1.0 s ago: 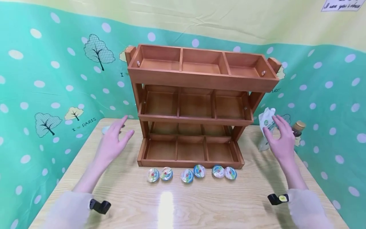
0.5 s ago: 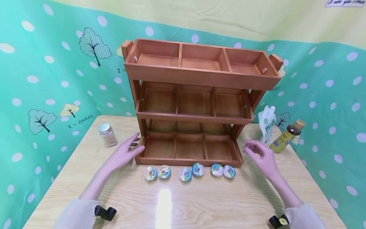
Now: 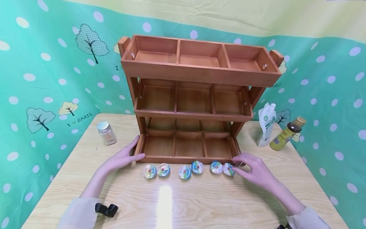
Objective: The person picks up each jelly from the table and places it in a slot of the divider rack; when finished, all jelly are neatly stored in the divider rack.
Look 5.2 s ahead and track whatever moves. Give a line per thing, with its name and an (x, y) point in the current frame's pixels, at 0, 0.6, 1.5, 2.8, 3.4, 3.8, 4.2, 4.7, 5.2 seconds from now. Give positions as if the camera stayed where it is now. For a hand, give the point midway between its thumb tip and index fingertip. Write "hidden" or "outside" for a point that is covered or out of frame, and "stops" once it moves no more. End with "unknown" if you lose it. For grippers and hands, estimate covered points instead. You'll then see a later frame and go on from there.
small jelly cup: (228, 169) (229, 169) (237, 163) (163, 136) (150, 139) (150, 142) stops
right hand: (231, 166) (226, 172) (233, 165) (159, 136) (145, 140) (145, 143) (145, 141) (173, 139) (206, 151)

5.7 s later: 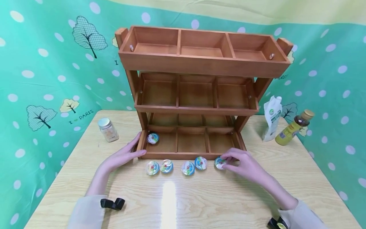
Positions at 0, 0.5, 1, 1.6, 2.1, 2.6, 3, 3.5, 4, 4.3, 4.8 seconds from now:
small jelly cup: (220, 163) (221, 163) (220, 164) (224, 161) (212, 144) (189, 136) (175, 133) (166, 139) (164, 142) stops
right hand: (220, 164) (220, 165) (217, 166) (220, 163) (207, 147) (184, 139) (169, 136) (161, 141) (158, 144) stops

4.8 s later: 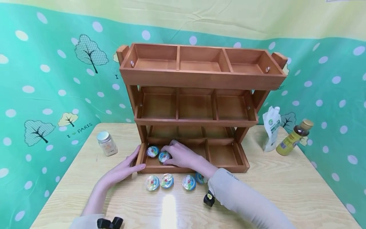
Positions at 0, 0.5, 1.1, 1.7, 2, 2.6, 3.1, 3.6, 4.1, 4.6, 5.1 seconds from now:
small jelly cup: (201, 178) (201, 178) (201, 178) (201, 178) (201, 178) (201, 177) (201, 177) (202, 177) (205, 177) (207, 166) (202, 149)
right hand: (159, 159) (159, 157) (171, 157) (188, 163) (194, 171) (203, 178) (199, 180) (200, 179) (203, 178) (204, 169) (199, 152)

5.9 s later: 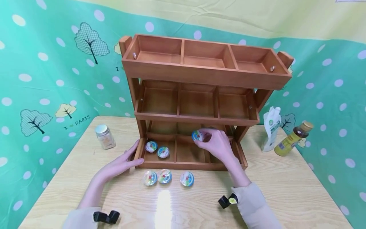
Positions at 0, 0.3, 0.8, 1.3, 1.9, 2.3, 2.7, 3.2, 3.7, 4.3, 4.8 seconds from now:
small jelly cup: (198, 136) (196, 139) (195, 143) stops
right hand: (195, 137) (193, 140) (193, 145) (193, 147) (197, 142) (195, 150) (188, 160) (183, 179) (182, 183) (182, 184) (182, 180)

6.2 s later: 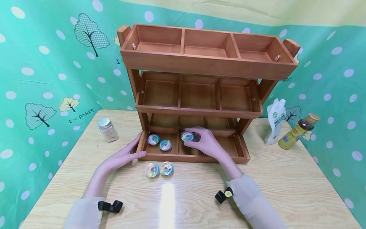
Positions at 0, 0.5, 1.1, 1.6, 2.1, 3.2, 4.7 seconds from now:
small jelly cup: (188, 136) (186, 141) (185, 146) stops
right hand: (182, 138) (180, 141) (180, 147) (181, 144) (187, 136) (160, 164) (163, 175)

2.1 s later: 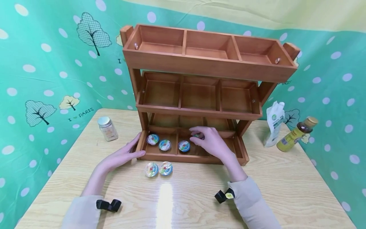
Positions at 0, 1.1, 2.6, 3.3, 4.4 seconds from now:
small jelly cup: (166, 169) (166, 169) (167, 171) (178, 159) (219, 136)
right hand: (187, 136) (160, 163) (162, 175) (171, 163) (213, 138)

